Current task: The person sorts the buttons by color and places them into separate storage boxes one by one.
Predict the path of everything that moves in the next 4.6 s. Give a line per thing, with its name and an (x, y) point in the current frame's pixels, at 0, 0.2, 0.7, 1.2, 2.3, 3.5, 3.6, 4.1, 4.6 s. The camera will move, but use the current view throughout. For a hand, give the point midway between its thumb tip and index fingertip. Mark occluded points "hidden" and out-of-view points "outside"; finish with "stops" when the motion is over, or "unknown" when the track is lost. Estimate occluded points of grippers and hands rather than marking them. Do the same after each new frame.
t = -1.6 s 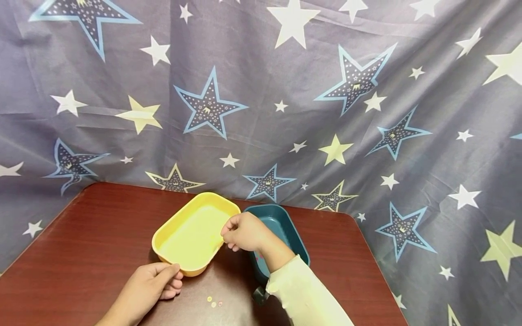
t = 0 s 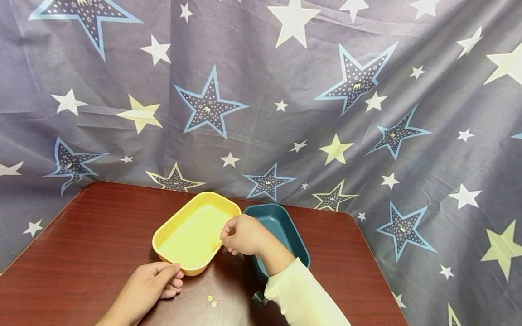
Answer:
small red button: (220, 302) (220, 302) (220, 302) hidden hidden hidden hidden hidden (223, 272)
right hand: (219, 241) (220, 250) (215, 285) (213, 306) (220, 302) (215, 303) (214, 301) (215, 290) (221, 270)

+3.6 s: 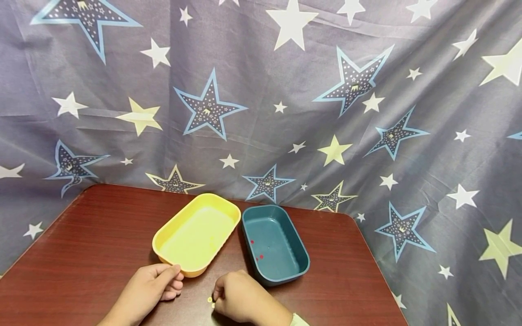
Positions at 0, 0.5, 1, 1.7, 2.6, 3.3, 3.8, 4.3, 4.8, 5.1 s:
small red button: hidden hidden (223, 273) (232, 252) (257, 235) (255, 249) stops
right hand: (213, 302) (214, 291) (221, 271) (228, 251) (252, 233) (255, 233) (242, 243) (220, 287) (214, 299) (211, 300)

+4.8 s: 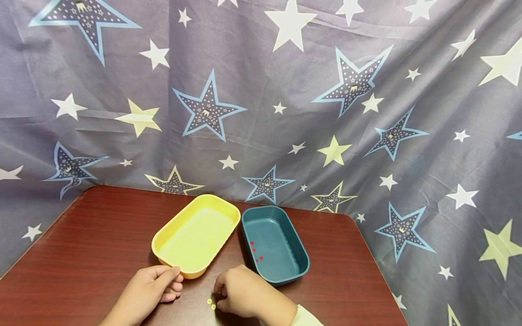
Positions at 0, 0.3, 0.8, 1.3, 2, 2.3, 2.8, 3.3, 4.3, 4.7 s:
small yellow button: (213, 307) (213, 307) hidden hidden hidden hidden hidden (221, 281) (229, 248) (222, 234)
right hand: (213, 301) (210, 302) (209, 305) (209, 309) (207, 311) (206, 309) (208, 304) (220, 279) (226, 246) (219, 235)

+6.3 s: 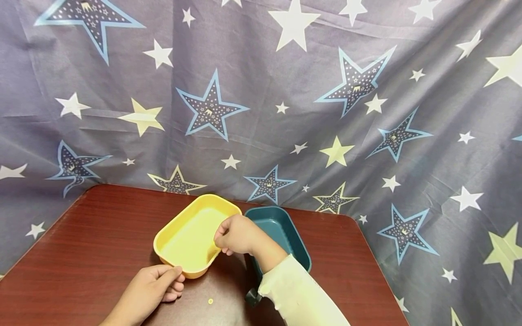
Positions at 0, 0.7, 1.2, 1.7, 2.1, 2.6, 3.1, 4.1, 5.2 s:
small yellow button: (210, 301) (210, 301) (210, 301) hidden hidden hidden (208, 304) (218, 274) (230, 232)
right hand: (213, 243) (210, 289) (205, 301) (206, 302) (207, 304) (206, 305) (206, 301) (215, 270) (225, 229)

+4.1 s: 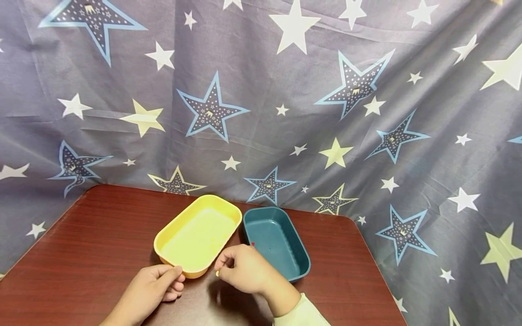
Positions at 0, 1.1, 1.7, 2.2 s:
small yellow button: (218, 273) (230, 232) (227, 228) hidden
right hand: (215, 270) (225, 229) (222, 227) (219, 228)

